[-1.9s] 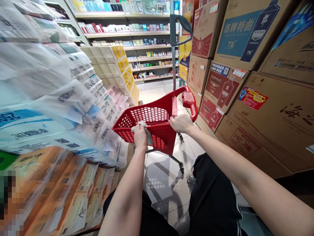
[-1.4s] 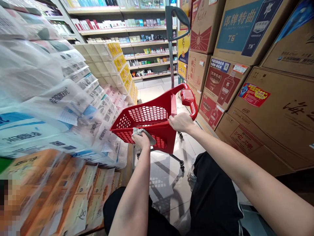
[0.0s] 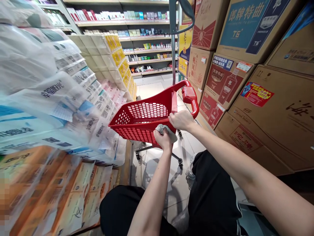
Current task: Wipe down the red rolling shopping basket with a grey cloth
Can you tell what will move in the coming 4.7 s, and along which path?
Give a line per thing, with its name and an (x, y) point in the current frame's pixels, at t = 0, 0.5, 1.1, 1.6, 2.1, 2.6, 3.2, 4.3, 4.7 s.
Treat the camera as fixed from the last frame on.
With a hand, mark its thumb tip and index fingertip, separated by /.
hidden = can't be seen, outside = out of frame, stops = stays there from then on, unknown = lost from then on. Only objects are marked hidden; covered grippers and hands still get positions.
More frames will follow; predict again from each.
grey cloth: (167, 132) (167, 141) (168, 145) (155, 138) (152, 133) (167, 133) (150, 135) (161, 135) (150, 137)
left hand: (164, 129)/(163, 128) (166, 141)/(167, 137) (166, 144)/(167, 142) (147, 133)/(148, 132) (154, 134)/(154, 134) (165, 127)/(167, 120) (149, 129)/(152, 128) (157, 128)/(159, 128) (149, 131)/(152, 130)
right hand: (172, 118)/(174, 119) (172, 119)/(174, 120) (172, 120)/(174, 120) (170, 119)/(173, 120) (171, 121)/(174, 120) (173, 120)/(176, 121) (175, 119)/(179, 120) (178, 117)/(183, 119) (180, 116)/(185, 117)

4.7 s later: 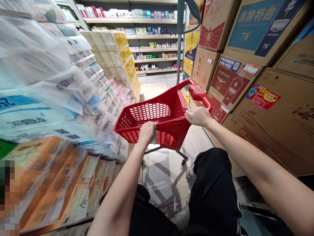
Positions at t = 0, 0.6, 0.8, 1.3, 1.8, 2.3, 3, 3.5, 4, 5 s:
grey cloth: (155, 134) (152, 136) (154, 133) (163, 133) (147, 136) (148, 136) (158, 140) (153, 145) (158, 144) (163, 144)
left hand: (154, 127)/(156, 126) (149, 129)/(151, 127) (154, 128)/(157, 123) (158, 127)/(160, 123) (140, 131)/(142, 129) (142, 131)/(145, 126) (153, 135)/(153, 134) (150, 143)/(152, 140) (156, 139)/(156, 136) (159, 141)/(159, 138)
right hand: (186, 114)/(191, 116) (187, 113)/(191, 115) (187, 113)/(191, 115) (187, 114)/(191, 115) (186, 115)/(190, 116) (170, 121)/(176, 122) (169, 123)/(176, 124) (173, 122)/(180, 124) stops

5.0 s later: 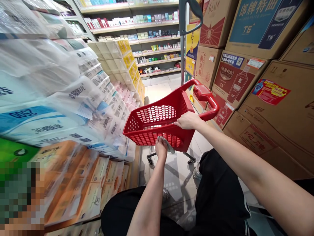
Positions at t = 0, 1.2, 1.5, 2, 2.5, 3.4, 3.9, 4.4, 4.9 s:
grey cloth: (168, 145) (167, 134) (175, 135) (166, 126) (161, 139) (157, 141) (146, 143) (150, 145) (167, 138)
left hand: (164, 142)/(163, 139) (166, 132)/(166, 126) (171, 127)/(173, 125) (166, 128)/(167, 127) (155, 130)/(157, 129) (151, 131)/(154, 129) (141, 134)/(143, 133) (146, 135)/(147, 134) (165, 131)/(166, 126)
right hand: (174, 124)/(182, 124) (174, 122)/(183, 124) (174, 122)/(183, 124) (174, 122)/(183, 124) (176, 121)/(185, 123) (177, 120)/(185, 122) (180, 116)/(188, 118) (183, 114)/(189, 117) (185, 113)/(192, 116)

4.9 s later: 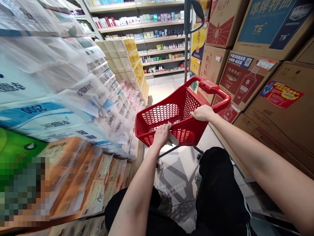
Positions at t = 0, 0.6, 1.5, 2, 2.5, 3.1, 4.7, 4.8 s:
grey cloth: (172, 138) (154, 143) (161, 140) (186, 131) (186, 131) (173, 135) (141, 143) (141, 143)
left hand: (169, 131)/(171, 126) (151, 135)/(154, 133) (162, 130)/(163, 129) (181, 120)/(181, 121) (184, 119)/(185, 119) (168, 125)/(168, 126) (139, 141)/(141, 139) (139, 141)/(141, 139)
right hand: (190, 113)/(197, 116) (190, 113)/(198, 116) (185, 109)/(190, 115) (186, 105)/(187, 111) (193, 104)/(201, 108) (195, 104)/(203, 109) (180, 119)/(188, 121) (177, 120)/(187, 121)

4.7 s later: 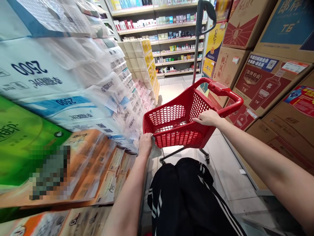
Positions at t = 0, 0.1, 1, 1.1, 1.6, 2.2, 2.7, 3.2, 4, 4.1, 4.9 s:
red rolling shopping basket: (186, 117) (186, 117) (192, 117) (192, 116) (194, 115) stops
grey cloth: (153, 140) (153, 140) (146, 147) (150, 146) (158, 151) (172, 151) (156, 135) (164, 136) (168, 137) (167, 149) (169, 147)
left hand: (152, 138)/(153, 136) (151, 138)/(153, 136) (155, 138)/(156, 135) (159, 139)/(158, 135) (164, 142)/(164, 140) (165, 146)/(166, 143) (163, 139)/(163, 135) (163, 138)/(165, 134) (169, 139)/(168, 141) (169, 138)/(168, 141) (165, 128)/(165, 126)
right hand: (193, 120)/(202, 122) (191, 120)/(200, 122) (184, 124)/(192, 127) (184, 123)/(192, 127) (186, 123)/(193, 126) (187, 123)/(194, 126) (188, 123)/(195, 126) (190, 123)/(197, 127) (195, 122)/(200, 126) (196, 122)/(200, 125) (192, 122)/(197, 125)

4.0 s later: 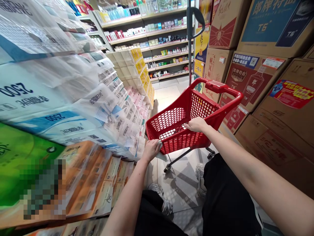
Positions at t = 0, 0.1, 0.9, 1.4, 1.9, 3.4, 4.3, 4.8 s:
red rolling shopping basket: (188, 119) (188, 119) (186, 118) (186, 120) (185, 120) (182, 118) (173, 120) (174, 119)
grey cloth: (160, 142) (160, 154) (162, 151) (164, 154) (167, 154) (197, 134) (176, 139) (158, 146)
left hand: (161, 144)/(161, 146) (161, 143)/(160, 146) (157, 133)/(157, 131) (165, 142)/(162, 142) (162, 134)/(163, 142) (194, 125)/(191, 125) (172, 131)/(174, 129) (154, 139)/(153, 131)
right hand: (185, 125)/(191, 127) (186, 125)/(191, 127) (182, 125)/(189, 127) (184, 125)/(191, 127) (184, 125)/(191, 128) (209, 104)/(215, 109) (197, 109)/(204, 113) (197, 110)/(203, 113)

